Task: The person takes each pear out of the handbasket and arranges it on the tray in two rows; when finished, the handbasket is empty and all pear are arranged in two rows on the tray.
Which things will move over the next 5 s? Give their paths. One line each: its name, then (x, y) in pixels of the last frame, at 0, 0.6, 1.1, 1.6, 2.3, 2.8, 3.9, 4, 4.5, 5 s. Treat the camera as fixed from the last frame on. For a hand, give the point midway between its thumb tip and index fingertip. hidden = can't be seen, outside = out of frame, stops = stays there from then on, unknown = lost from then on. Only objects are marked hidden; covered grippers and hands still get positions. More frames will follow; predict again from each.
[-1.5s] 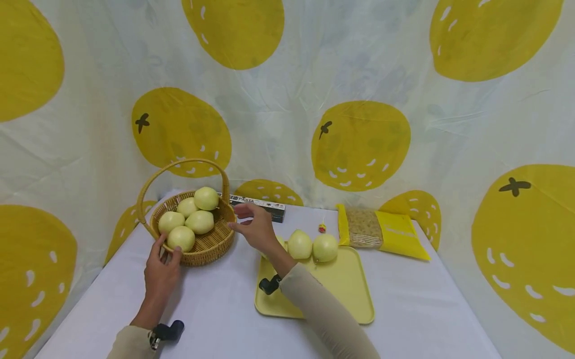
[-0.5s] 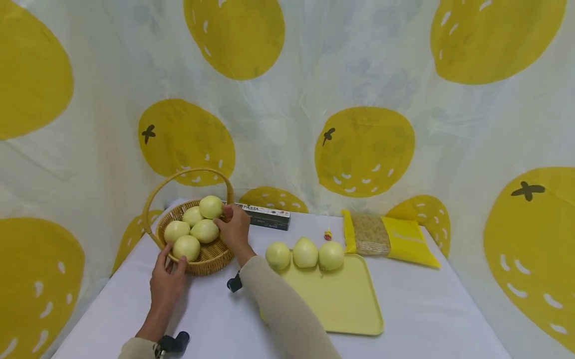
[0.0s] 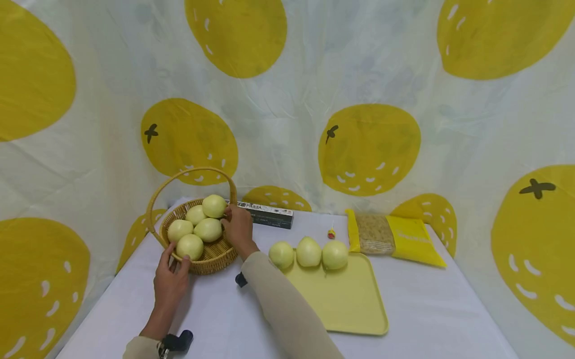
pale yellow pear: (214, 205) (214, 205) (218, 209) (219, 213) (256, 225) (287, 233) (358, 257) (359, 259) stops
right hand: (228, 215) (228, 214) (232, 212) (236, 207) (267, 211) (302, 217) (374, 238) (375, 240) (374, 240) (369, 250)

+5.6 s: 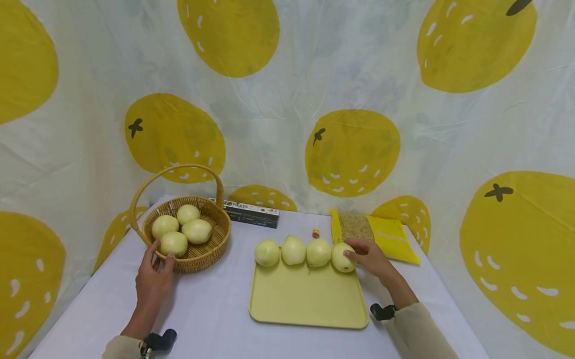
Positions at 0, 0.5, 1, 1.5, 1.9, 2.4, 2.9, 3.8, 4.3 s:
right hand: (351, 248) (353, 239) (335, 227) (305, 224) (278, 221) (251, 217) (223, 216) (199, 214) (197, 216)

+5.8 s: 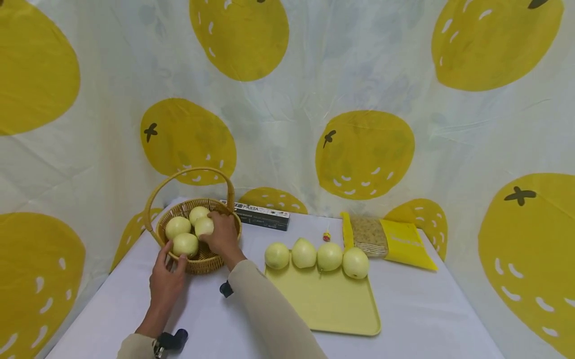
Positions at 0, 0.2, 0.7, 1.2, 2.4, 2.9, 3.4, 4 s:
pale yellow pear: (205, 228) (205, 225) (204, 220) (206, 219) (244, 239) (262, 261) (273, 283) (272, 289)
right hand: (207, 227) (207, 224) (208, 218) (210, 216) (247, 238) (266, 262) (280, 282) (280, 288)

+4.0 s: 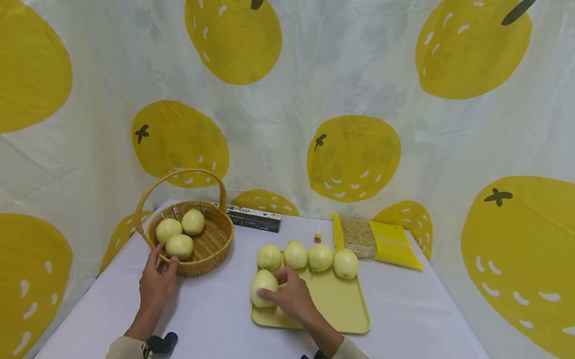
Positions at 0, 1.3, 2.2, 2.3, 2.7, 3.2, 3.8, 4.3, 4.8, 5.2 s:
right hand: (272, 288) (279, 275) (234, 250) (229, 249) (210, 242) (189, 234) (185, 224) (184, 233) (181, 241) (181, 232)

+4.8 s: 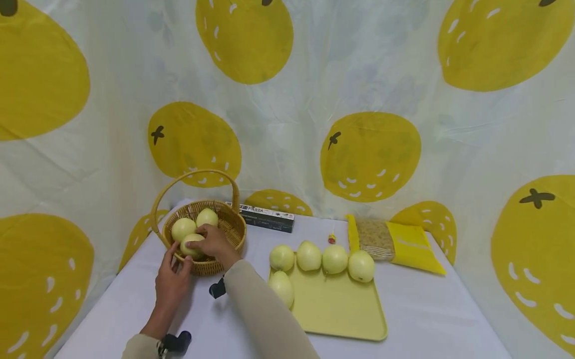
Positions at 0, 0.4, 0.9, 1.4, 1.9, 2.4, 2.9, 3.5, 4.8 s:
pale yellow pear: (193, 245) (193, 239) (196, 229) (196, 226) (197, 224) (206, 224) (225, 228) (251, 245) (307, 277)
right hand: (194, 240) (194, 232) (199, 220) (200, 218) (201, 217) (211, 217) (230, 221) (257, 239) (315, 271)

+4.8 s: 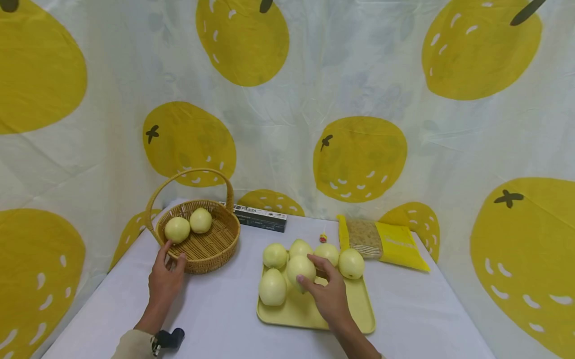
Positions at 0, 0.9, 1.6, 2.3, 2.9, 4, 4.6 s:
right hand: (307, 266) (304, 278) (307, 266) (274, 250) (237, 236) (199, 215) (203, 214)

